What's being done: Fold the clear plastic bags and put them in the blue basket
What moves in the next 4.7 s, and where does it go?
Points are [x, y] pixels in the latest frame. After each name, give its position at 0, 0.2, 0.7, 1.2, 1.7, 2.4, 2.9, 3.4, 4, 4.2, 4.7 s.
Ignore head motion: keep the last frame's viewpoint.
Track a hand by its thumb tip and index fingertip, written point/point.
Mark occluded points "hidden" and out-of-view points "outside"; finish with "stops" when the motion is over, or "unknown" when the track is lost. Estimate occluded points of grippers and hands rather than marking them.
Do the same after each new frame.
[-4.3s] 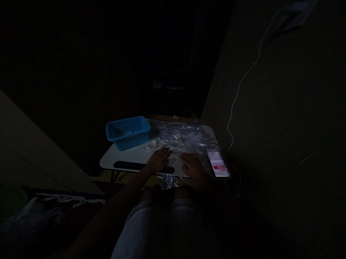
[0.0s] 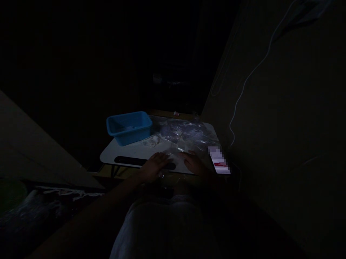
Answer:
clear plastic bag: [174, 162] [175, 160] [176, 161] [174, 158] [174, 154] [176, 152] [177, 151] [176, 151] [173, 152] [175, 151] [177, 153]
left hand: [166, 172]/[172, 161] [169, 169]/[170, 152] [166, 159]/[169, 152] [163, 162]/[167, 157] [163, 154]/[164, 155] [164, 151]/[163, 144] [165, 157]/[164, 149] [162, 155]/[161, 149] [156, 154]/[159, 149] [181, 165]/[181, 156] [172, 157]/[171, 148]
right hand: [186, 160]/[178, 154] [190, 162]/[180, 154] [188, 175]/[184, 159] [184, 158]/[182, 158] [182, 155]/[183, 156] unknown

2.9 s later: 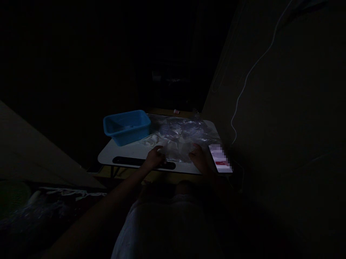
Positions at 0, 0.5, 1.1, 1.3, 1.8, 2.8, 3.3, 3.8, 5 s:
left hand: [165, 156]/[164, 148] [162, 154]/[161, 148] [156, 154]/[158, 149] [181, 165]/[181, 155] [172, 156]/[171, 147] [159, 153]/[160, 145] [161, 152]/[162, 148] [161, 157]/[163, 147] [172, 161]/[164, 150]
right hand: [191, 154]/[191, 144] [188, 159]/[190, 150] [186, 158]/[186, 151] [186, 159]/[186, 151] [186, 158]/[186, 151] [185, 158]/[183, 150] [184, 158]/[181, 150] [185, 158]/[181, 151] [187, 153]/[184, 147]

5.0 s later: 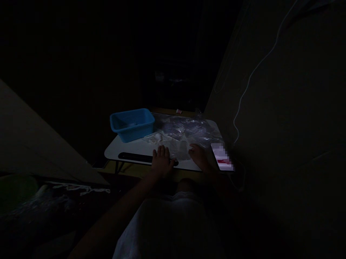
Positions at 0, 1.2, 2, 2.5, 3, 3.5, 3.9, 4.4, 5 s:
left hand: [174, 158]/[167, 148] [174, 159]/[166, 149] [169, 152]/[171, 147] [174, 154]/[171, 144] [174, 153]/[170, 144] [173, 152]/[169, 144] [170, 152]/[166, 143] [168, 151]/[164, 143] unknown
right hand: [189, 151]/[187, 146] [175, 153]/[176, 144] stops

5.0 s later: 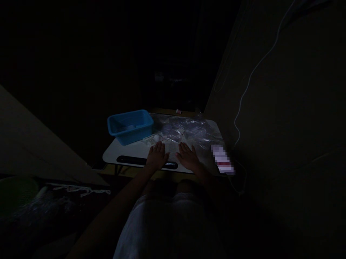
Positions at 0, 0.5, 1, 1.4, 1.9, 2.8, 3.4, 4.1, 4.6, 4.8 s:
clear plastic bag: [174, 150] [173, 150] [173, 150] [173, 150] [174, 150] [174, 151] [174, 150] [176, 151] [181, 155] [180, 155]

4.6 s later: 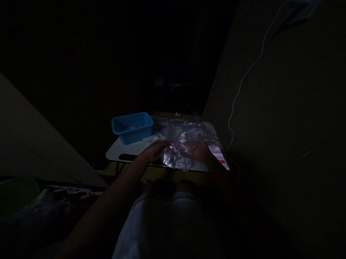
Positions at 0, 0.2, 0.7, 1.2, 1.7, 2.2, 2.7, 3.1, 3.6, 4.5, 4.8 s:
clear plastic bag: [179, 153] [179, 154] [175, 154] [174, 154] [173, 152] stops
left hand: [172, 144]/[173, 144] [170, 147]/[172, 146] [165, 149]/[167, 147] [163, 149]/[166, 148] [163, 149]/[165, 149] [166, 152]/[168, 145] [167, 153]/[168, 146] [166, 156]/[169, 147] [167, 154]/[168, 146] stops
right hand: [197, 134]/[183, 144] [185, 142]/[180, 148] [183, 150]/[182, 149] [184, 150]/[182, 148] [186, 146]/[185, 144] [183, 147]/[183, 141] [188, 144]/[185, 140] [164, 153]/[163, 146] [171, 153]/[173, 146] [170, 153]/[171, 147] [177, 152]/[177, 146]

